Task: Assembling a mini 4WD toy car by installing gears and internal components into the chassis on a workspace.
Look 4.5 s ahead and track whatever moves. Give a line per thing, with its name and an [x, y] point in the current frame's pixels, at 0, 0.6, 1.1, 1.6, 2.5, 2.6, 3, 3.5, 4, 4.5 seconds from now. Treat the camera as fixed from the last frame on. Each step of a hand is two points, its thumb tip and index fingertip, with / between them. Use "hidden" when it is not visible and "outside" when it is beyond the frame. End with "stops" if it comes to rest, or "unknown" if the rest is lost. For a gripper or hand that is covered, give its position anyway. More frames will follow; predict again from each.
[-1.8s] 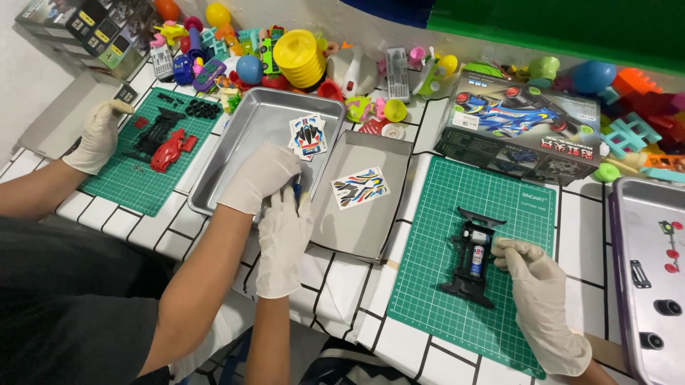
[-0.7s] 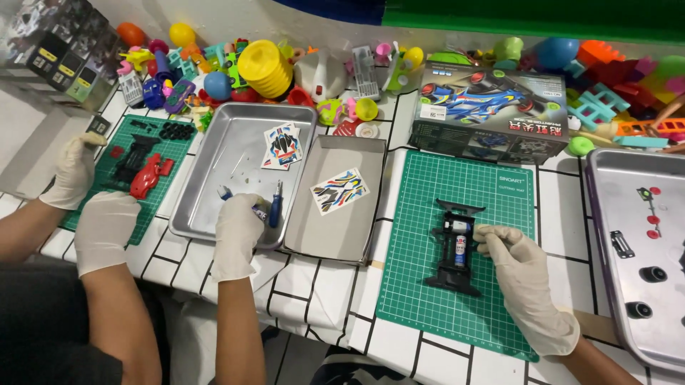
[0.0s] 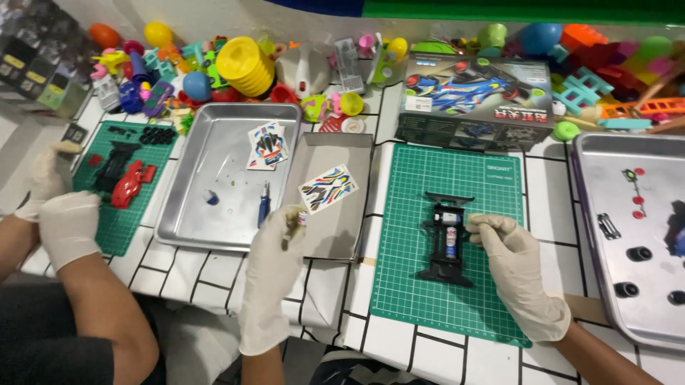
black toy car chassis: [446, 240] [446, 240] [445, 241] [446, 241] [445, 240] [442, 239] [438, 238] [444, 243] [441, 252] [437, 262]
blue and white AA battery: [451, 242] [451, 242] hidden hidden [442, 238] [440, 242] [444, 230] [441, 236] [435, 241] [431, 256]
blue and white AA battery: [299, 218] [461, 254] [467, 237] [453, 235] [453, 241] [449, 243] [444, 240] [452, 234] [450, 243] [444, 257]
left hand: [299, 233]/[306, 211] [445, 258]/[452, 234] [427, 288]/[426, 268] [428, 279]/[428, 268] [421, 284]/[418, 267] [419, 281]/[417, 262] [416, 235]/[411, 212] [447, 235]/[438, 224] [457, 261]/[448, 242] [426, 235]/[424, 255]
right hand: [483, 226]/[474, 221] [461, 258]/[463, 240] [463, 250]/[471, 227] [452, 253]/[446, 235] [441, 250]/[467, 224] [426, 259]/[461, 216] [465, 236]/[453, 205] [464, 241]/[465, 225] [451, 243]/[463, 217] [445, 249]/[448, 228]

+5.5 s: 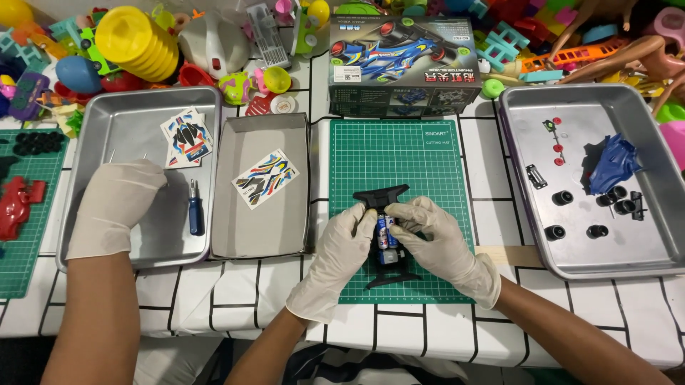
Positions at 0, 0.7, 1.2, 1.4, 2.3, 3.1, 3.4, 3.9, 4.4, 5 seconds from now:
black toy car chassis: [386, 237] [386, 227] [387, 227] [386, 229] [392, 231] [392, 231] [392, 231] [392, 231] [383, 222] [376, 228]
blue and white AA battery: [381, 233] [382, 220] [384, 218] [381, 218] [375, 221] [159, 220] [186, 231] [179, 231] stops
blue and white AA battery: [391, 231] [390, 218] [393, 217] [393, 217] [391, 216] [182, 224] [190, 222] stops
left hand: [370, 213]/[376, 217] [385, 215]/[359, 194] [382, 237]/[379, 203] [381, 235]/[379, 202] [399, 229]/[397, 208] [169, 215]/[170, 222] [182, 220]/[180, 226] [372, 228]/[359, 203] [372, 197]/[371, 187] [364, 199]/[361, 198]
right hand: [391, 224]/[388, 205] [395, 226]/[397, 200] [393, 231]/[392, 197] [393, 236]/[392, 197] [397, 225]/[402, 202] [418, 204]/[420, 177] [423, 202]/[425, 174] [419, 198]/[419, 173] [404, 214]/[396, 190] [392, 231]/[384, 207]

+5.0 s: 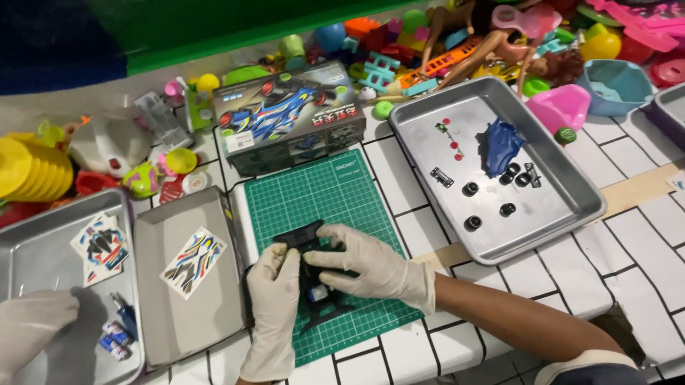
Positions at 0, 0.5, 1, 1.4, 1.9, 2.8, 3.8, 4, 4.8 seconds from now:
black toy car chassis: [312, 274] [304, 271] [312, 279] [322, 284] [318, 287] [332, 288] [330, 289] [330, 290] [333, 294]
black slotted plastic clip: [442, 178] [442, 178] [442, 178] [442, 178] [448, 162] [444, 153] hidden hidden [448, 170]
left hand: [293, 250]/[291, 249] [280, 252]/[274, 243] [291, 259]/[287, 249] [308, 260]/[307, 247] [308, 260]/[313, 244] [320, 263]/[320, 247] [319, 264]/[322, 249] [319, 264]/[322, 250] [322, 265]/[322, 261]
right hand: [323, 275]/[306, 256] [327, 256]/[314, 237] [330, 258]/[315, 240] [438, 145]/[447, 166] [457, 169]/[448, 166] [437, 161]/[434, 160] [434, 169]/[443, 177] [442, 166]/[418, 146] [339, 263]/[318, 237]

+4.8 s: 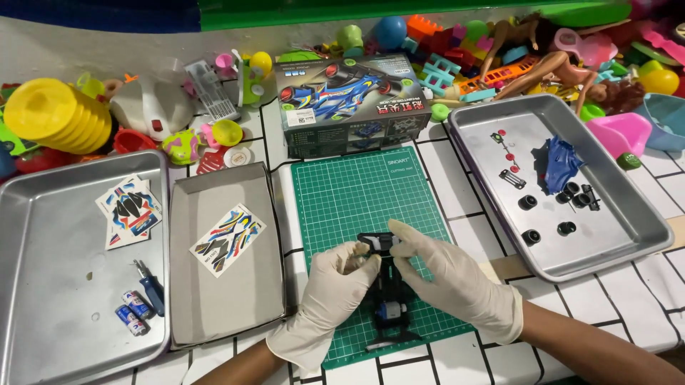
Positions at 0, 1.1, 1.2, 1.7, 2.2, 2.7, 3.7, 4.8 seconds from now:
black toy car chassis: [387, 291] [389, 280] [389, 281] [389, 282] [392, 286] [393, 285] [382, 275] [382, 276]
left hand: [379, 258]/[376, 255] [378, 253]/[377, 243] [378, 253]/[378, 243] [379, 256]/[380, 241] [382, 261]/[383, 240] [381, 262]/[377, 241] [369, 251]/[359, 235] [368, 247]/[366, 238]
right hand: [401, 258]/[397, 223] [398, 254]/[397, 213] [397, 255]/[397, 214] [395, 254]/[393, 221] [394, 257]/[391, 228] [392, 255]/[390, 229] [456, 196]/[463, 159] unknown

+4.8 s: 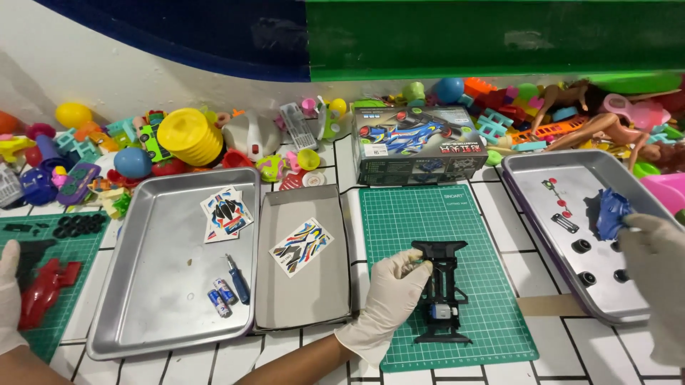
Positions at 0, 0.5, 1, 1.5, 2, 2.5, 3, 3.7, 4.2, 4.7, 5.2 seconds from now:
black toy car chassis: [441, 292] [442, 291] [445, 289] [448, 288] [444, 287] [445, 291] [447, 293] [447, 298] [443, 308] [443, 291] [445, 291]
small black plastic gear cover: hidden [489, 272] [488, 258] [445, 259] [442, 259] [444, 258] [447, 259] [451, 265] [447, 271] [444, 257] [446, 258]
left hand: [430, 264]/[427, 256] [430, 265]/[426, 254] [436, 267]/[429, 253] [442, 273]/[442, 256] [440, 274]/[437, 255] [443, 274]/[442, 258] [439, 270]/[439, 263] [442, 277]/[441, 267] [437, 271]/[411, 292] [418, 251]/[428, 259] [435, 267]/[443, 263]

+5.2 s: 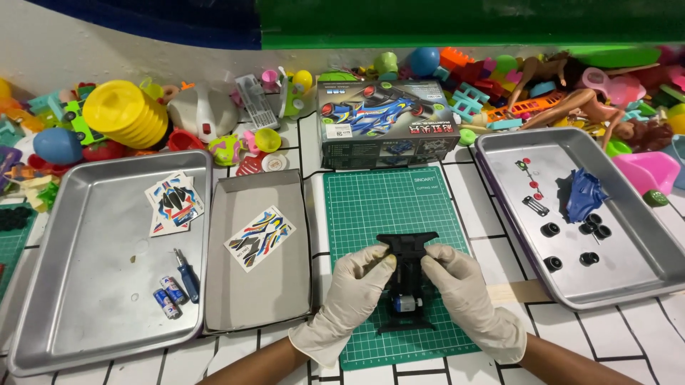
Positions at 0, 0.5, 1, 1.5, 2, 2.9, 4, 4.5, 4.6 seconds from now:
black toy car chassis: [407, 282] [424, 265] [412, 255] [414, 260] [412, 262] [405, 265] [387, 274] stops
small black plastic gear cover: [407, 250] [411, 238] [415, 226] [417, 228] [413, 229] [397, 238] [386, 242] [384, 245] [381, 239]
left hand: [396, 258]/[405, 253] [411, 272]/[421, 255] [400, 262]/[408, 251] [404, 265]/[412, 263] [403, 266]/[408, 271] [403, 263]/[408, 241] [379, 254]/[363, 235] [382, 255]/[382, 244] [380, 252]/[377, 243]
right hand: [425, 260]/[424, 269] [447, 262]/[447, 253] [429, 263]/[424, 246] [426, 265]/[423, 237] [426, 263]/[419, 239] [419, 272]/[408, 246] [407, 295]/[402, 250] [542, 191]/[526, 192] [559, 179]/[553, 183]

